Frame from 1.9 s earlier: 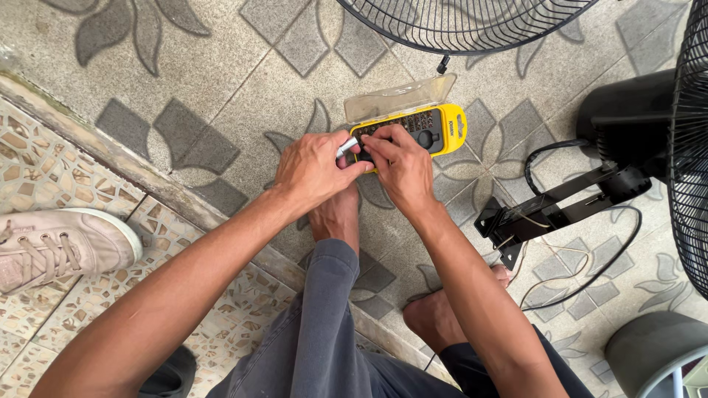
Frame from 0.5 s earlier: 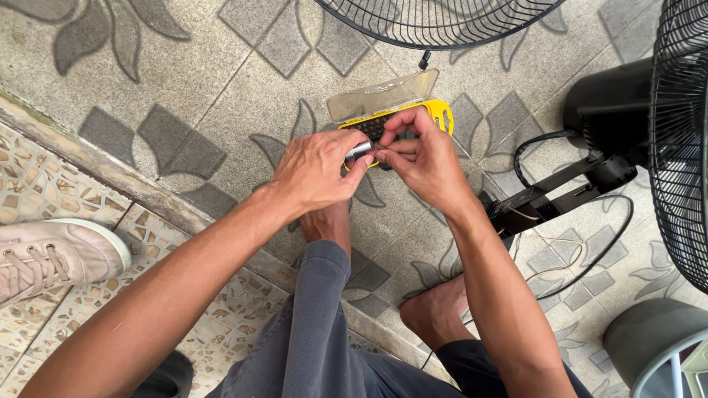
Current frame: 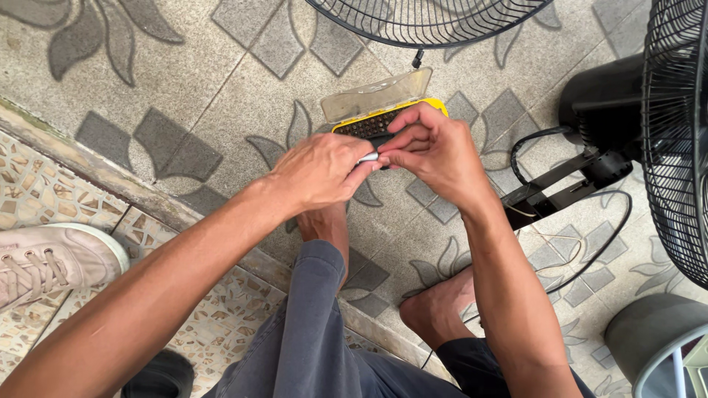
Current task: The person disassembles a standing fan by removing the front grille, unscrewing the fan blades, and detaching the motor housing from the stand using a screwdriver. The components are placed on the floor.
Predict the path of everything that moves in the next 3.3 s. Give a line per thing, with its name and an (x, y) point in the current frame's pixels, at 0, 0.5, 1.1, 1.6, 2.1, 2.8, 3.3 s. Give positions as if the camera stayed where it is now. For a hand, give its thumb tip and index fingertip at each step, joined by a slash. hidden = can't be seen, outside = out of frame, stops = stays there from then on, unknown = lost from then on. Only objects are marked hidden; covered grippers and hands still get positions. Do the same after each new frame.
yellow and black screwdriver: (366, 157) (373, 173) (406, 195) (396, 197) (416, 213) outside outside
yellow bit case with clear lid: (382, 125) (382, 125) (404, 137) (408, 136) (402, 137) (254, 133) (217, 214)
left hand: (376, 166)/(361, 162) (384, 134)/(400, 132) (373, 169)/(380, 129) (369, 171)/(372, 146) (369, 170)/(377, 122) (261, 156)/(231, 100) (662, 237)/outside
right hand: (387, 154)/(394, 132) (383, 175)/(393, 141) (407, 187)/(413, 177) (402, 187)/(405, 175) (406, 211)/(412, 191) outside outside

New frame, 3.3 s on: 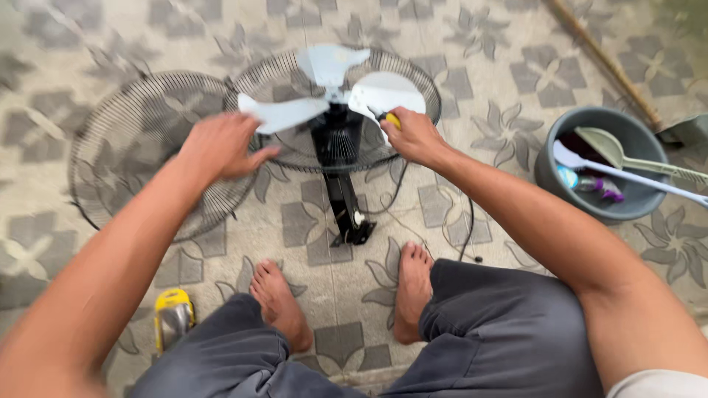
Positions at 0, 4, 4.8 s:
yellow and black screwdriver: (388, 118) (354, 118) (347, 122)
silver three-blade fan propeller: (335, 97) (329, 117) (333, 87)
left hand: (277, 156)/(258, 124) (312, 131)/(320, 111) (310, 131)/(322, 106)
right hand: (384, 124)/(390, 122) (355, 115)/(355, 131) (342, 114)/(344, 126)

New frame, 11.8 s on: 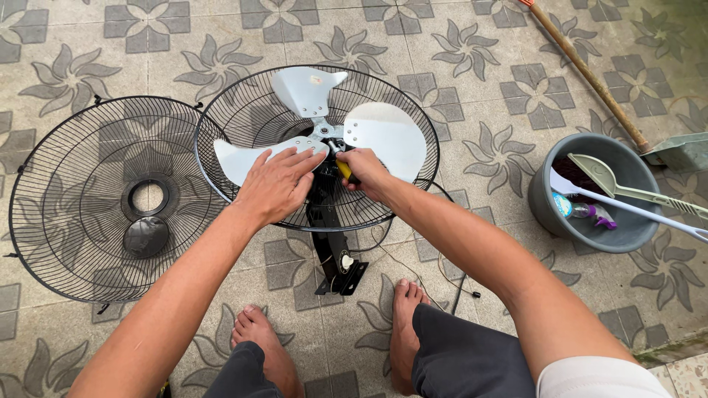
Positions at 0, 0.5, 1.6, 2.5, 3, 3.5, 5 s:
left hand: (310, 177)/(321, 152) (310, 176)/(319, 153) (311, 177)/(320, 154) (291, 187)/(307, 152) stops

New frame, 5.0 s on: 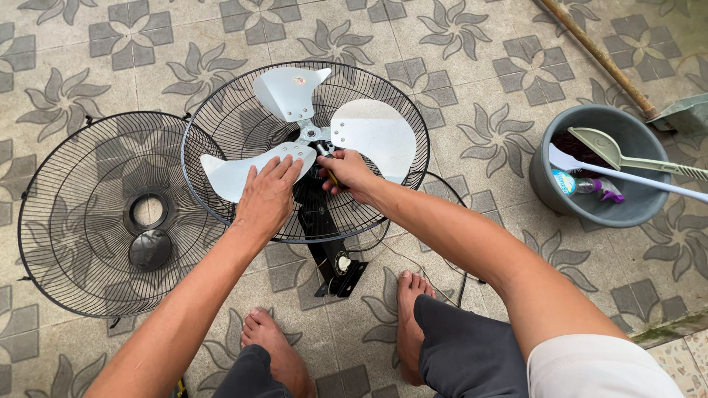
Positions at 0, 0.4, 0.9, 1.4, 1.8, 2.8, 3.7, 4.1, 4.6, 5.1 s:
yellow and black screwdriver: (330, 172) (329, 169) (345, 157) (458, 169) (419, 222) stops
right hand: (321, 156)/(324, 164) (322, 155)/(322, 165) (333, 161)/(340, 163) (445, 179)/(448, 172) (434, 186)/(440, 183) (330, 144)/(326, 147) stops

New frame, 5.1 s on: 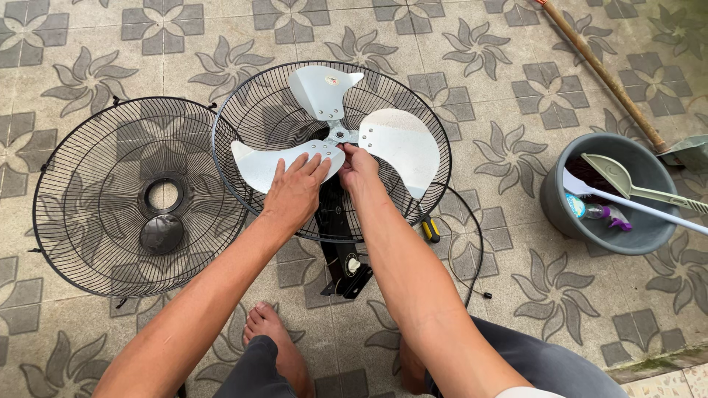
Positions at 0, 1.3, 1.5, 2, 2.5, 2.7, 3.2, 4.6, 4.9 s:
silver three-blade fan propeller: (338, 134) (338, 136) (339, 135) (340, 137) (339, 137) (336, 138) (344, 136) (350, 128) (352, 129)
right hand: (348, 145)/(345, 143) (346, 147)/(342, 145) (346, 145)/(341, 144) (348, 147)/(344, 146) (349, 143)/(342, 142) (351, 144)/(344, 142) (361, 148)/(362, 147) (487, 188)/(490, 185) (485, 192)/(492, 185)

